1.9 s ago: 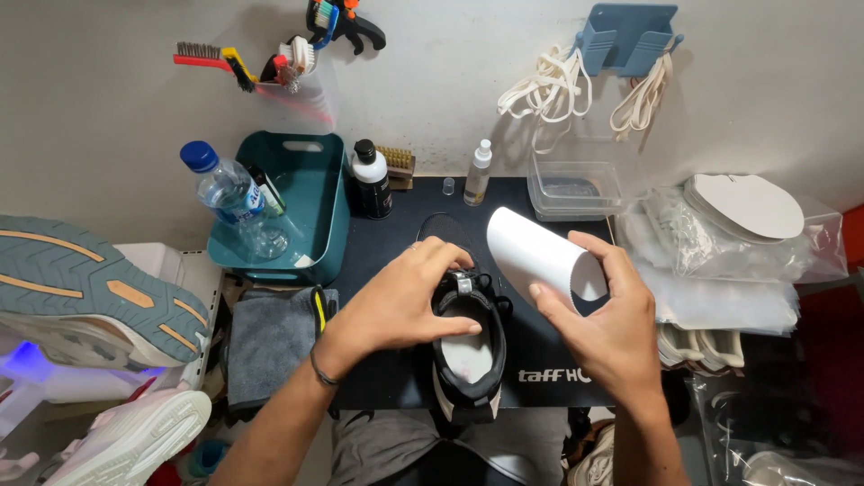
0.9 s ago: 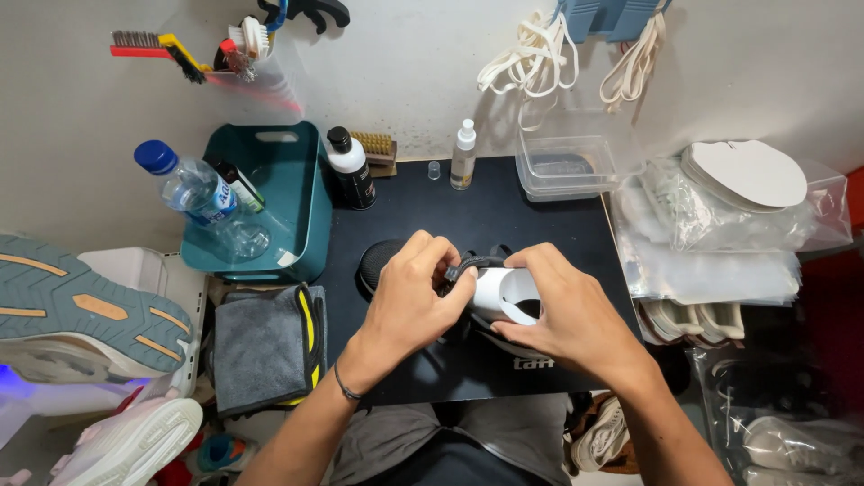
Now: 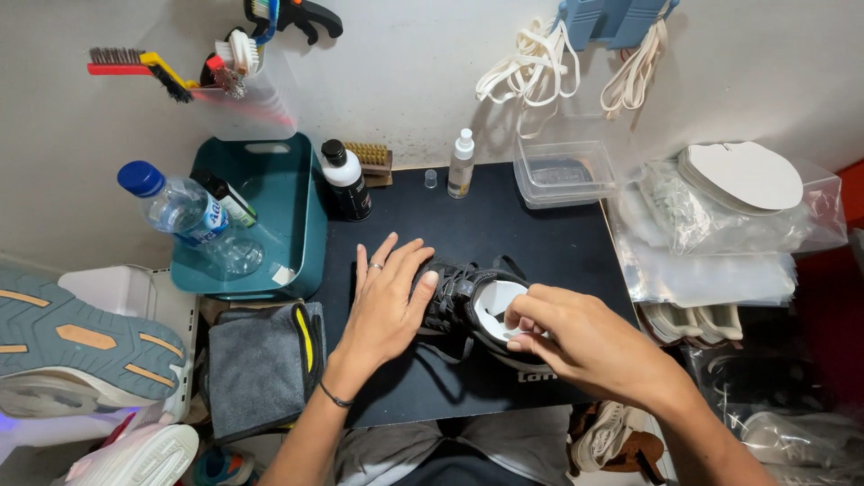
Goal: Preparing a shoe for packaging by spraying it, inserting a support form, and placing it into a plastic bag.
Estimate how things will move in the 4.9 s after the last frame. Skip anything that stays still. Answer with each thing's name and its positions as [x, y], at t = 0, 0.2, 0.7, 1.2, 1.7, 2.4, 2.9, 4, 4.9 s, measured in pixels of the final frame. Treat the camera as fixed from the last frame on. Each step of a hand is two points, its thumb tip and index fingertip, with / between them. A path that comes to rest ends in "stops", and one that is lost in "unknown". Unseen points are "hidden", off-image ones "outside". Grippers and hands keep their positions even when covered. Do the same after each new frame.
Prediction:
black sneaker: [456, 300] [460, 299] [461, 299] [455, 298] [454, 299] [465, 300] [472, 309] [459, 296] [474, 301]
curved white shoe support form: [497, 305] [497, 304] [493, 302] [492, 304] [491, 300] [491, 293] [484, 306] [473, 298] [482, 308]
left hand: [431, 275]/[434, 256] [434, 274]/[432, 255] [395, 262]/[411, 246] [353, 253]/[392, 241] [352, 252]/[394, 242] [392, 267]/[394, 253] [453, 293]/[445, 293] [447, 321]/[442, 280] [456, 303]/[458, 278]
right hand: [515, 341]/[516, 336] [509, 338]/[505, 340] [507, 319]/[504, 296] [483, 317]/[472, 319] [449, 341]/[427, 291] [548, 296]/[524, 284] [517, 302]/[525, 305] [499, 309]/[492, 286] [507, 307]/[514, 315]

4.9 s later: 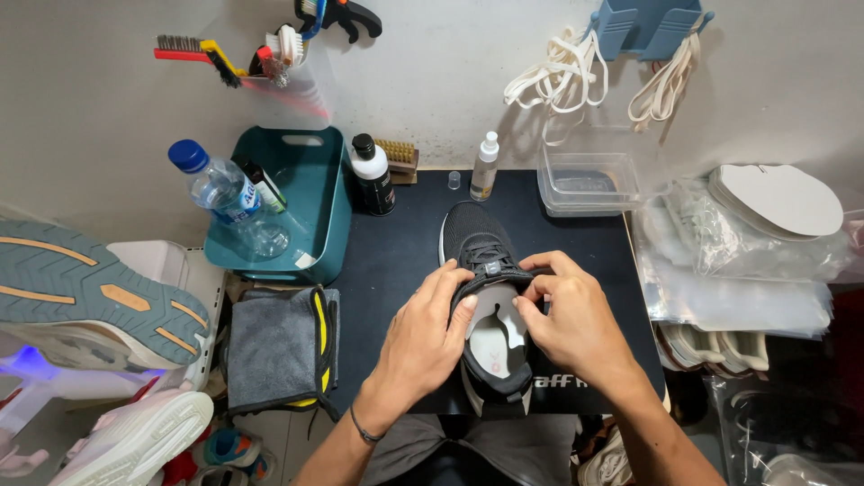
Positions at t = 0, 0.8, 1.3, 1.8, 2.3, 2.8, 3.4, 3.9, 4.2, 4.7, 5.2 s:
black sneaker: [489, 297] [502, 289] [503, 278] [503, 278] [501, 302] [476, 299] stops
curved white shoe support form: [495, 302] [516, 321] [540, 342] [639, 276] [595, 270] [592, 266] [594, 262] [611, 264] stops
left hand: [470, 296]/[474, 274] [501, 332]/[478, 329] [503, 345]/[488, 359] [644, 324]/[614, 296] [476, 307]/[472, 268] [448, 293]/[452, 257] [496, 276]/[488, 261] [616, 244]/[616, 251] [635, 272]/[632, 266] [636, 263]/[626, 255] [613, 255]/[603, 246]
right hand: [521, 306]/[528, 315] [546, 310]/[551, 334] [577, 343]/[569, 341] [677, 292]/[671, 258] [629, 290]/[637, 260] [627, 286]/[636, 261] [629, 275]/[634, 252] [754, 256]/[714, 280] [834, 237]/[835, 231] [810, 218]/[802, 239] [809, 210]/[820, 234]

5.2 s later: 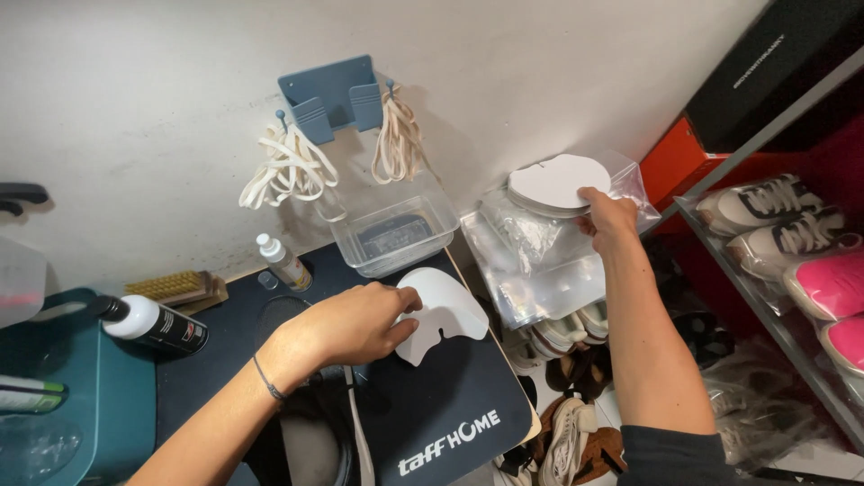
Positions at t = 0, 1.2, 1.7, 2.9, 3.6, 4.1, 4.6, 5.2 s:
stack of flat white shoe forms: [559, 184] [134, 451] outside outside outside stops
clear zip bag of silica packets: [547, 229] [547, 229] [547, 229] [547, 229] [547, 229] [594, 210] [577, 206] [625, 162]
left hand: [409, 324]/[407, 310] outside outside outside [467, 364]/[466, 335] [551, 233]/[530, 196] [535, 205]/[522, 209] [622, 149]/[621, 156]
right hand: [582, 192]/[603, 205] [182, 459]/[217, 423] outside outside [588, 250]/[590, 246] [592, 213]/[607, 245] [583, 197]/[595, 232] [634, 192]/[593, 210]

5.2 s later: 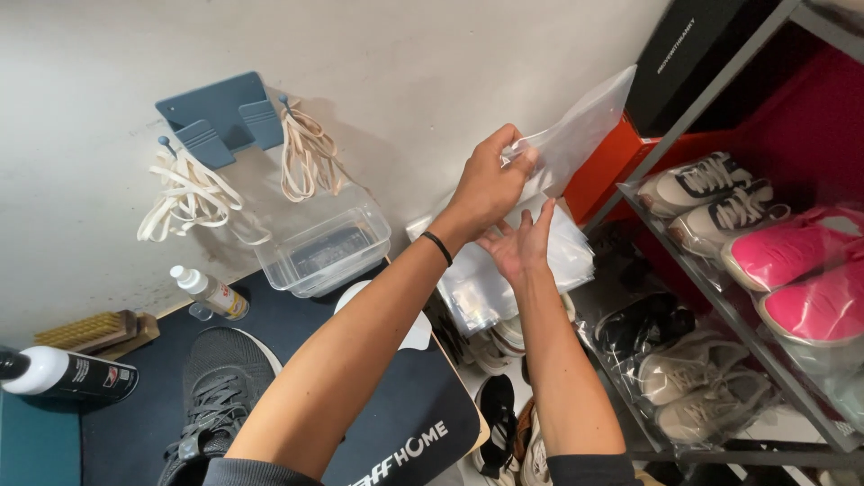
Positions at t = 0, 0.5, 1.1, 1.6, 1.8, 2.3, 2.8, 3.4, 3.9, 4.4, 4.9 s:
clear zip bag of silica packets: [547, 162] [569, 151] [561, 311] outside outside outside outside outside outside outside outside
left hand: [530, 153]/[531, 159] [552, 160]/[547, 166] outside outside outside outside outside outside outside outside outside
right hand: [557, 192]/[529, 210] [548, 177]/[516, 193] [546, 348]/[504, 326] outside outside outside outside outside outside outside outside

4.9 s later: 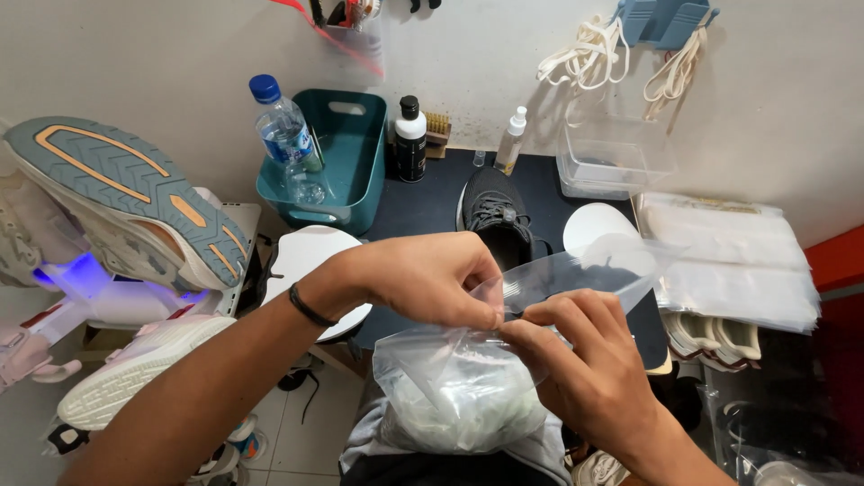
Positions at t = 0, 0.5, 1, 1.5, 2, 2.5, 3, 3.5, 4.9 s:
clear zip bag of silica packets: [466, 378] [475, 382] [483, 366] [508, 385] [536, 436] outside [531, 461] [524, 449] [518, 443]
left hand: [490, 320]/[478, 333] [493, 328]/[483, 341] [482, 316]/[474, 334] [494, 242]/[467, 259] [587, 334]/[544, 360] [603, 446]/[656, 420] [463, 382]/[491, 384] [461, 360]/[492, 371] [458, 361]/[483, 368]
right hand: [516, 330]/[509, 327] [523, 352]/[511, 338] [524, 365]/[521, 347] [602, 469]/[603, 453] [634, 403]/[677, 419] [563, 413]/[572, 415] outside/[482, 464] [514, 439]/[490, 429] [470, 426]/[485, 428]

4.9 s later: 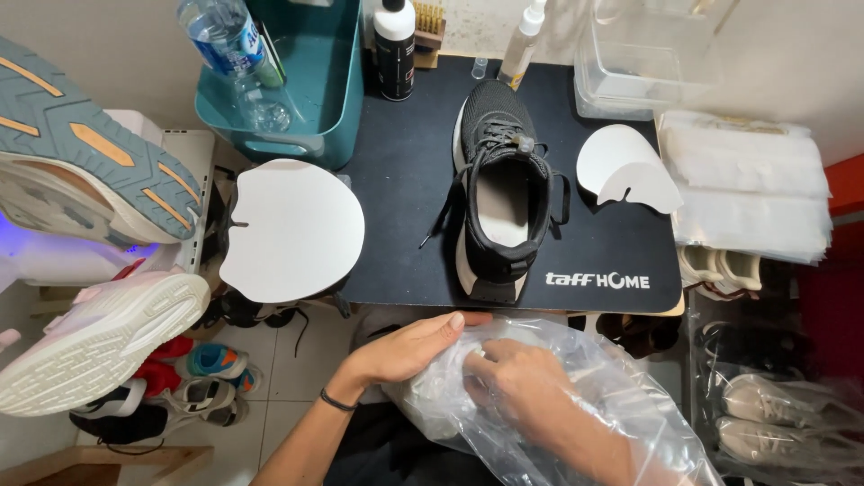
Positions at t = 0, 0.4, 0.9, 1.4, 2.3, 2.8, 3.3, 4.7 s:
clear zip bag of silica packets: [527, 398] [524, 394] [533, 393] [526, 362] stops
bunch of small silica gel packets: hidden hidden [549, 361] [793, 250] [456, 211] [453, 206] [460, 203] [501, 163]
small white silica gel packet: hidden hidden hidden hidden [548, 138] [522, 186] [504, 219] [504, 219]
left hand: [462, 317]/[486, 318] [473, 328]/[494, 316] [470, 323]/[476, 307] [494, 236]/[522, 262] [447, 177]/[479, 176] [444, 172]/[475, 172] [449, 175]/[472, 174] [459, 142]/[497, 154]
right hand: [471, 375]/[488, 377] [487, 379]/[482, 373] [561, 424]/[547, 392] [834, 240]/[790, 223] [556, 155]/[537, 161] [529, 193]/[565, 190] [499, 182]/[498, 176] [507, 176]/[471, 146]

